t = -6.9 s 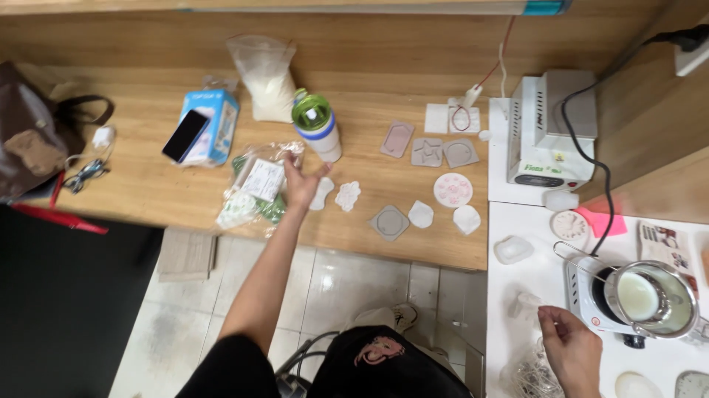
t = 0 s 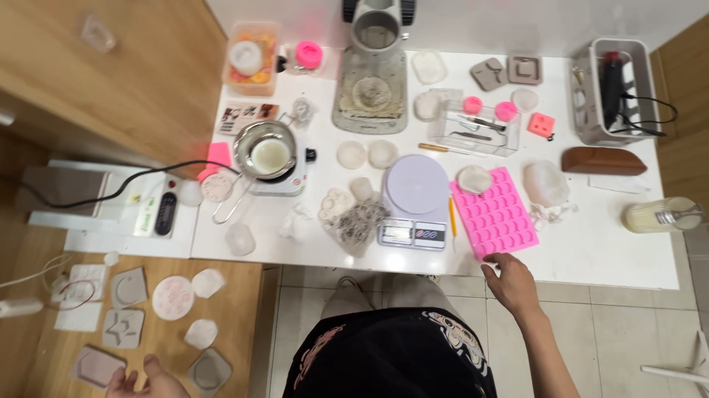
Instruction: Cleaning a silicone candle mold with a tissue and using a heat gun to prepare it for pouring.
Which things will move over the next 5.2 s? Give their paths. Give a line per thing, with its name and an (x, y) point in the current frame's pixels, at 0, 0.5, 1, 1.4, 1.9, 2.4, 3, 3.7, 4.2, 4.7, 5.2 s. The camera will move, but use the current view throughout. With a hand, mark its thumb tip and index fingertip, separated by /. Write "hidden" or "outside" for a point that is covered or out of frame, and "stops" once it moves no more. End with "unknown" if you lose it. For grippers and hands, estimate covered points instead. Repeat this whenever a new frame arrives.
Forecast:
large pink silicone mold sheet: (494, 216) (493, 211) (517, 233) (534, 244) (536, 237) stops
small round translucent mold: (474, 179) (474, 176) (494, 198) (500, 218) (505, 213) stops
yellow craft tool: (452, 217) (452, 217) (452, 217) (452, 217) (451, 202) (482, 125) (474, 124) stops
gold-handled craft knife: (434, 147) (434, 147) (434, 147) (434, 147) (434, 147) (434, 147) (429, 138) (432, 147) (476, 115) (466, 121) (474, 124)
clear plastic pipette: hidden hidden (454, 233) (454, 233) (454, 233) (454, 233) (454, 233) (454, 233) (454, 233) (454, 233) (464, 156)
left hand: (146, 360)/(123, 372) (263, 286)/(252, 286) (332, 244)/(327, 241) (341, 239)/(335, 232) (321, 258)/(314, 253) (309, 283)/(303, 281) (312, 297)/(304, 296) (355, 256)/(349, 251) (364, 248)/(357, 244) (371, 247)/(364, 243) (400, 227)/(392, 222)
right hand: (486, 269)/(489, 262) (515, 234)/(528, 229) (546, 255)/(553, 260) (576, 259)/(595, 241) (455, 214)/(463, 218) (501, 132)/(502, 130) (439, 147)/(442, 153) (449, 145)/(452, 151) (494, 116)/(495, 115) (485, 125)/(483, 125) (492, 171)/(488, 171)

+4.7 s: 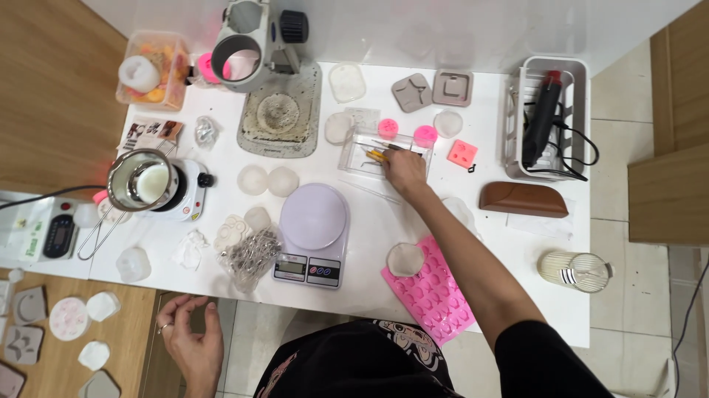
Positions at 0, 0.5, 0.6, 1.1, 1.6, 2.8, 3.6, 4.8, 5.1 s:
clear plastic pipette: (372, 192) (374, 191) (369, 194) (364, 204) stops
steel melting pot with wax: (142, 180) (142, 180) (142, 180) (142, 180) (142, 180) (142, 180) (142, 180) (94, 143) (168, 170)
left hand: (212, 310)/(207, 305) (244, 290)/(238, 283) (245, 291)/(238, 283) (248, 284)/(242, 280) (256, 278)/(250, 274) (141, 313)/(135, 308) (72, 253)/(97, 246) outside (74, 248)/(88, 240)
right hand: (388, 163)/(389, 161) (393, 214)/(390, 213) (392, 215)/(388, 210) (492, 245)/(507, 207) (512, 206)/(515, 186) (423, 210)/(427, 203) (291, 282)/(302, 276) (267, 261)/(272, 254) (252, 287)/(235, 257)

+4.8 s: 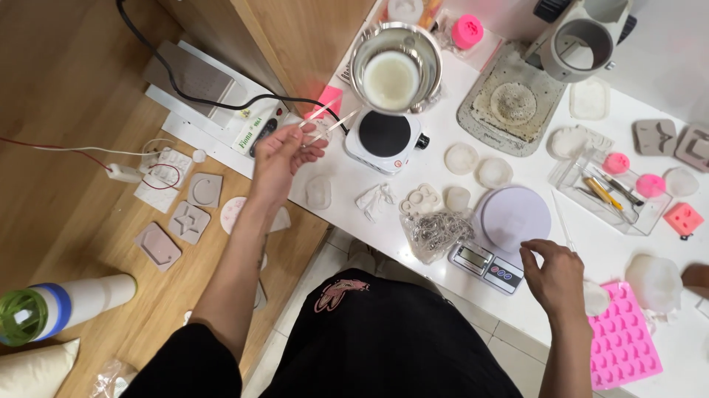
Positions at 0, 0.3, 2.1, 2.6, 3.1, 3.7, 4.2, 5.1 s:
steel melting pot with wax: (394, 69) (400, 116) (400, 113) (400, 113) hidden hidden hidden hidden
clear bag of metal wick tabs: (435, 233) (435, 233) (481, 167) hidden hidden hidden hidden (352, 265)
small plastic packet with white label: outside outside outside outside outside outside (204, 354) (302, 285)
left hand: (299, 133)/(314, 126) (326, 162)/(338, 159) (302, 227)/(311, 221) (211, 391)/(218, 381) outside outside outside outside
right hand: (524, 253)/(523, 248) (452, 263)/(450, 229) (509, 160)/(505, 154) unknown

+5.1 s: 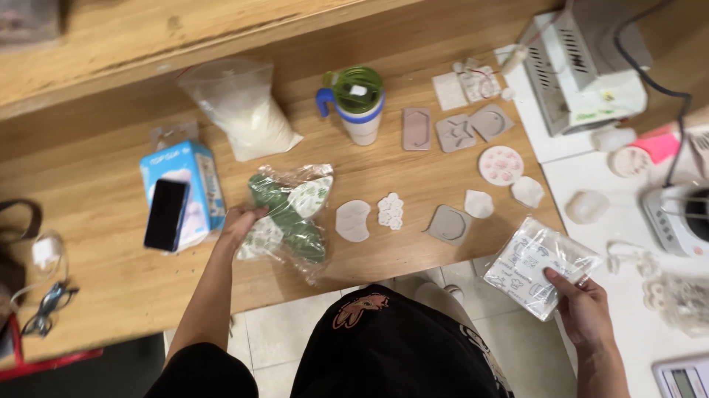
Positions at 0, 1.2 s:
small plastic packet with white label: (539, 268) (389, 219)
zip bag of white wax flakes: (246, 111) (256, 120)
left hand: (265, 211)/(261, 214) (201, 83)/(194, 93)
right hand: (555, 276)/(552, 275) (397, 218)/(399, 192)

